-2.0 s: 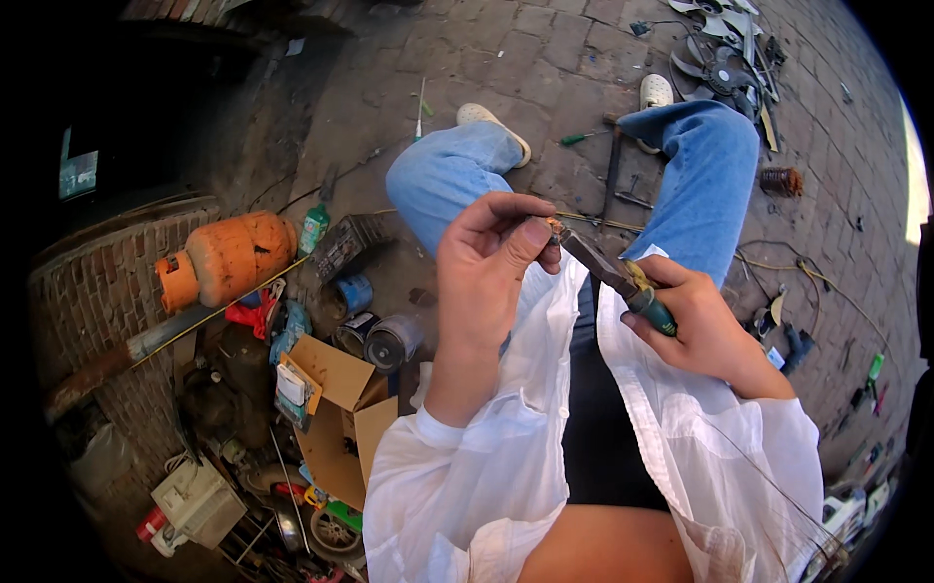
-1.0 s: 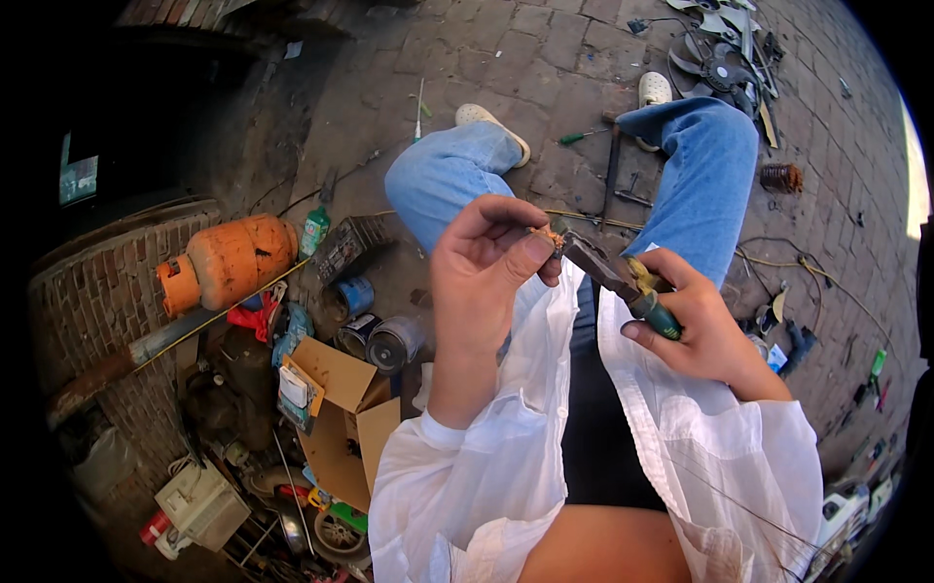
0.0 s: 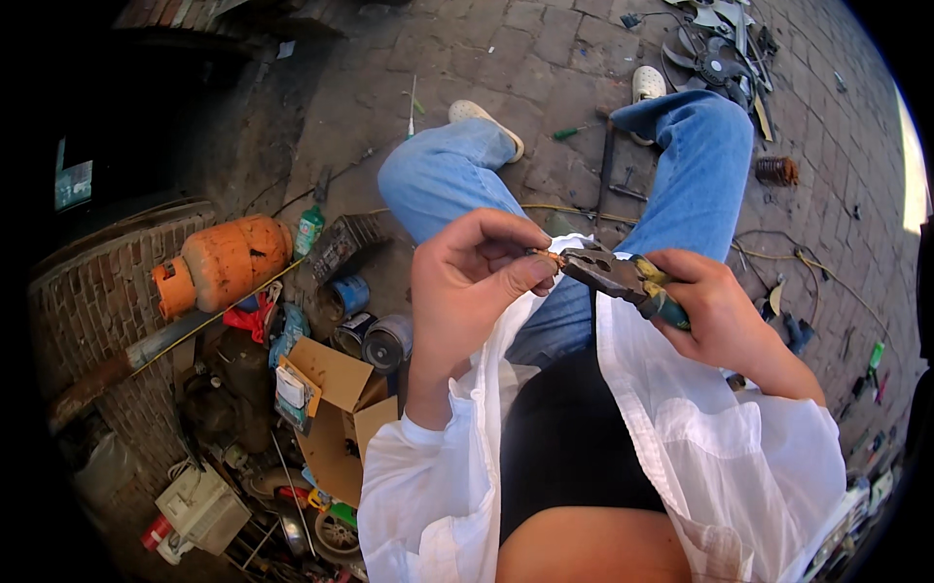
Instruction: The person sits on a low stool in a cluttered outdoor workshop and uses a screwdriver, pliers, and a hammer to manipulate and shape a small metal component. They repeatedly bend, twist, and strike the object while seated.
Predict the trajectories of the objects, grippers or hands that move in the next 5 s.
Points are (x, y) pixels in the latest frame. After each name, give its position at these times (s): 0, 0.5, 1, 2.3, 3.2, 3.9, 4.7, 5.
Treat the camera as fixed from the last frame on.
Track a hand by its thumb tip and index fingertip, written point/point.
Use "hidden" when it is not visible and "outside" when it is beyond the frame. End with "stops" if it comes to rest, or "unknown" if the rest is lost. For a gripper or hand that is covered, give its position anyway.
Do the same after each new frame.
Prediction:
green and yellow handled pliers: (625, 280) (630, 279) (628, 278) (627, 270) (567, 153) (545, 149) stops
small green-handled screwdriver: (568, 133) (568, 133) (568, 133) (568, 133) (568, 133) (568, 133) (522, 121) (506, 116)
small metal component: (552, 258) (556, 244) (560, 250) (539, 226) (467, 69) (493, 97) stops
left hand: (555, 261)/(536, 238) (535, 230)/(549, 215) (551, 245)/(546, 228) (545, 261)/(511, 216) (458, 86)/(453, 72) (494, 104)/(492, 98) (493, 104)/(487, 98) (500, 114)/(500, 123)
right hand: (656, 314)/(661, 303) (642, 330)/(659, 316) (642, 329)/(658, 315) (632, 332)/(655, 314) (557, 172)/(577, 190) (558, 143)/(568, 148) (522, 128)/(524, 137) (507, 117)/(508, 132)

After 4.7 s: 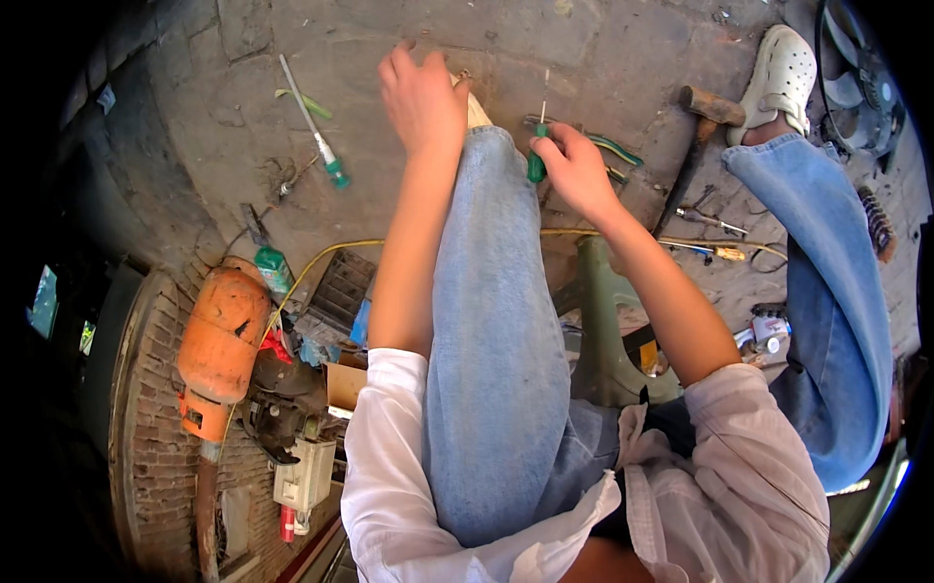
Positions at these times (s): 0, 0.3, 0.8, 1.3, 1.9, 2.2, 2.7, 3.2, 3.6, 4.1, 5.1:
small green-handled screwdriver: (539, 143) (504, 142) (489, 123) (465, 113) (456, 89) (446, 71) (449, 51) (475, 44) (497, 57) (491, 70) (447, 106)
rusty hammer: (693, 152) (693, 152) (693, 152) (693, 152) (692, 157) (691, 162) (681, 144) (643, 91) (584, 96) (582, 112) (642, 123)
left hand: (461, 75)/(444, 63) (486, 113)/(485, 116) (487, 140)/(471, 100) (477, 121)/(468, 97) (460, 95)/(452, 70) (468, 69)/(467, 46) (468, 59)/(465, 42) (489, 54)/(480, 36) (511, 66)/(507, 45) (501, 78)/(498, 58) (472, 96)/(470, 85)
right hand: (538, 142)/(540, 144) (502, 124)/(506, 139) (477, 98)/(499, 119) (596, 107)/(583, 117) (673, 173)/(688, 177) (673, 172)/(668, 182) (668, 148)/(666, 173) (653, 127)/(647, 159) (601, 149)/(616, 173) (593, 159)/(602, 183) (634, 160)/(638, 190)

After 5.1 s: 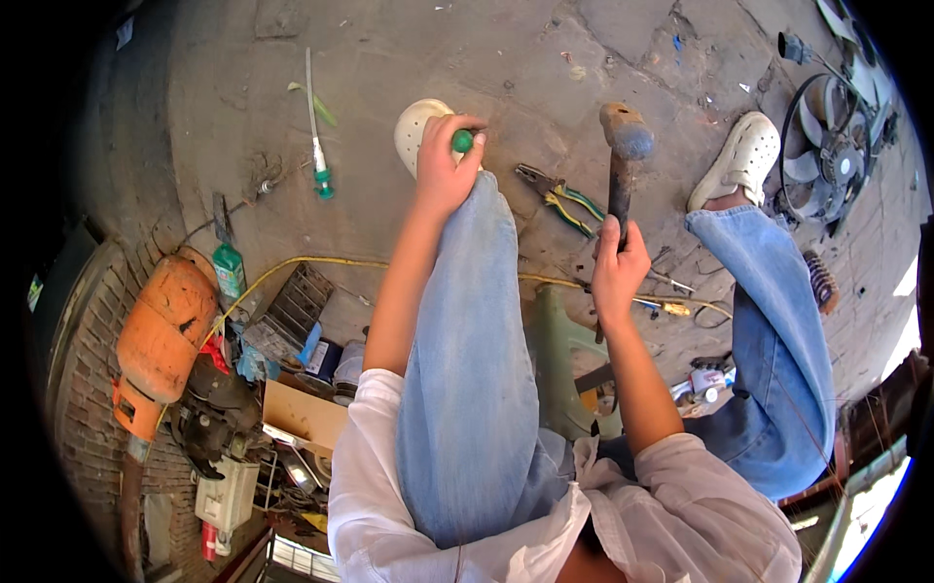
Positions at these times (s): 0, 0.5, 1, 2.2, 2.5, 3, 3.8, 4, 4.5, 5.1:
small green-handled screwdriver: (461, 141) (415, 154) (426, 137) (501, 103) (500, 112) (508, 125) (501, 120) (502, 137) (416, 150) (390, 144)
rusty hammer: (620, 187) (626, 177) (631, 178) (649, 171) (580, 192) (507, 204) (541, 223) (527, 217) (648, 203) (653, 208)
left hand: (479, 138)/(480, 127) (436, 131)/(442, 131) (454, 118)/(451, 123) (519, 95)/(489, 111) (510, 101)/(488, 116) (512, 111)/(496, 117) (506, 107)/(487, 124) (502, 116)/(484, 133) (434, 122)/(444, 138) (377, 121)/(400, 131)
right hand: (609, 218)/(607, 244) (610, 210)/(617, 223) (604, 210)/(615, 226) (620, 203)/(611, 227) (614, 221)/(590, 246) (570, 215)/(578, 229) (590, 240)/(581, 254) (576, 223)/(572, 253) (655, 213)/(633, 244) (653, 217)/(658, 226)

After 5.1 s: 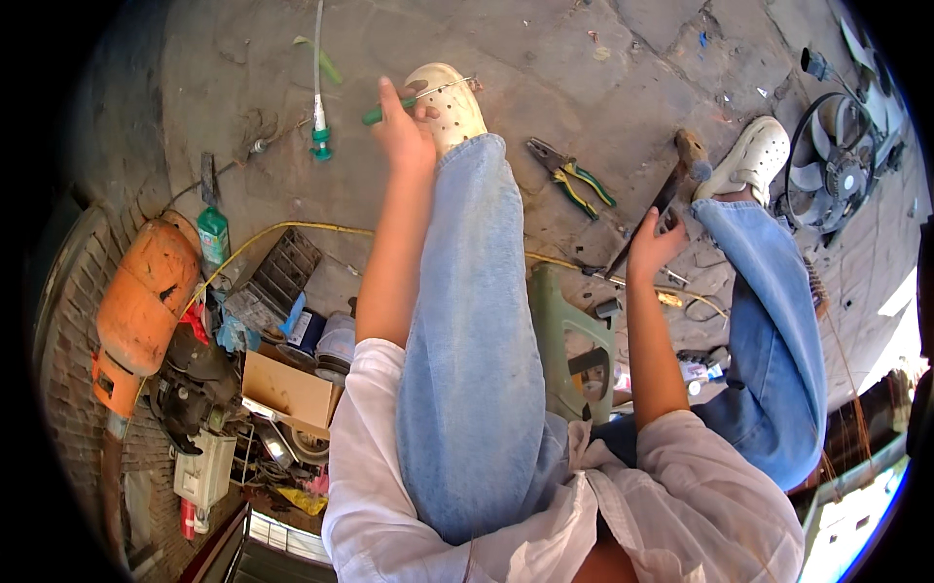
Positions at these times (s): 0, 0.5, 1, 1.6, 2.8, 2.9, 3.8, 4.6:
small green-handled screwdriver: (397, 106) (397, 114) (395, 77) (462, 107) (434, 124) (440, 124) (488, 131) (489, 176)
rusty hammer: (667, 194) (671, 162) stops
small metal component: (473, 83) (473, 83) (485, 89) (506, 100) (554, 109) (551, 111) (563, 125) (560, 167)
left hand: (386, 81)/(409, 93) (420, 81)/(416, 71) (460, 87)/(455, 76) (498, 109)/(498, 97) (475, 115)/(482, 111) (485, 120)/(489, 112) (523, 127)/(524, 101) (543, 184)/(536, 162)
right hand: (658, 204)/(662, 214) (496, 92)/(499, 74) (489, 83)/(492, 74) (516, 110)/(519, 90) (579, 97)/(567, 95) (576, 99)/(564, 98) (582, 120)/(576, 125) (568, 163)/(563, 150)

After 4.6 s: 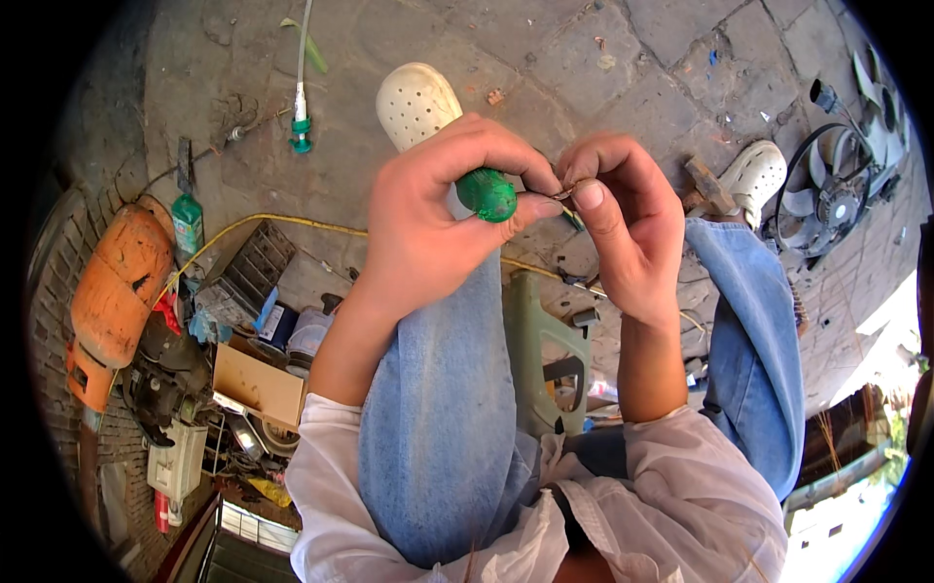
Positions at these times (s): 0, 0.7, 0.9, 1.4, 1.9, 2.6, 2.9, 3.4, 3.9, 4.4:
green and yellow handled pliers: (574, 216) (574, 216) (574, 216) hidden hidden (553, 175) (558, 183) (521, 171) (510, 178) (517, 181)
small green-handled screwdriver: (486, 194) (478, 179) (477, 172) (481, 172) (475, 157) (430, 131) (426, 127) (422, 118) (432, 122) (442, 112)
small metal component: (566, 191) (555, 167) (548, 162) (543, 165) (552, 150) (495, 116) (481, 108) hidden hidden hidden
left hand: (544, 207)/(540, 183) (531, 178)/(544, 160) (531, 174)/(538, 157) (532, 171)/(527, 165) (538, 161)/(542, 138) (482, 120)/(489, 108) (474, 117)/(475, 107) (459, 110)/(450, 106) (452, 111)/(431, 101) (459, 110)/(432, 90)
right hand: (576, 188)/(570, 172) (548, 190)/(575, 180) (545, 189)/(569, 177) (539, 182)/(564, 178) (583, 150)/(561, 157) (543, 208)/(564, 193) (559, 208)/(574, 201) (508, 225)/(504, 222) (501, 237)/(505, 231) (505, 242)/(521, 245)

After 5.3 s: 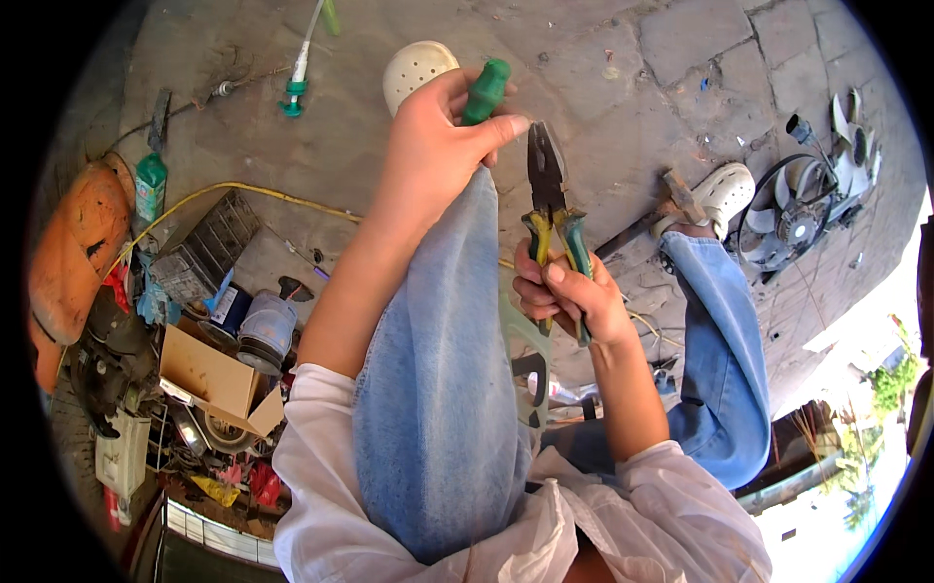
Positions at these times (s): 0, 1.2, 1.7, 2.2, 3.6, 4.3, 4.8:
green and yellow handled pliers: (553, 222) (575, 268) (575, 266) (581, 260) (640, 239) (633, 258) (636, 242)
small green-handled screwdriver: (485, 93) (524, 184) (487, 124) (487, 121) (544, 146) (545, 157) (534, 141)
small metal component: hidden (562, 166) (549, 142) (558, 140) (580, 189) (587, 206) (582, 187)
left hand: (523, 122)/(510, 93) (537, 178)/(537, 138) (536, 152)/(506, 104) (536, 142)/(505, 97) (573, 182)/(553, 145) (576, 209)/(566, 184) (575, 184)/(554, 160)
right hand: (547, 270)/(541, 280) (557, 333)/(553, 354) (552, 323)/(566, 341) (545, 332)/(569, 339) (650, 289)/(661, 271) (625, 299)/(636, 284) (630, 280)/(647, 277)

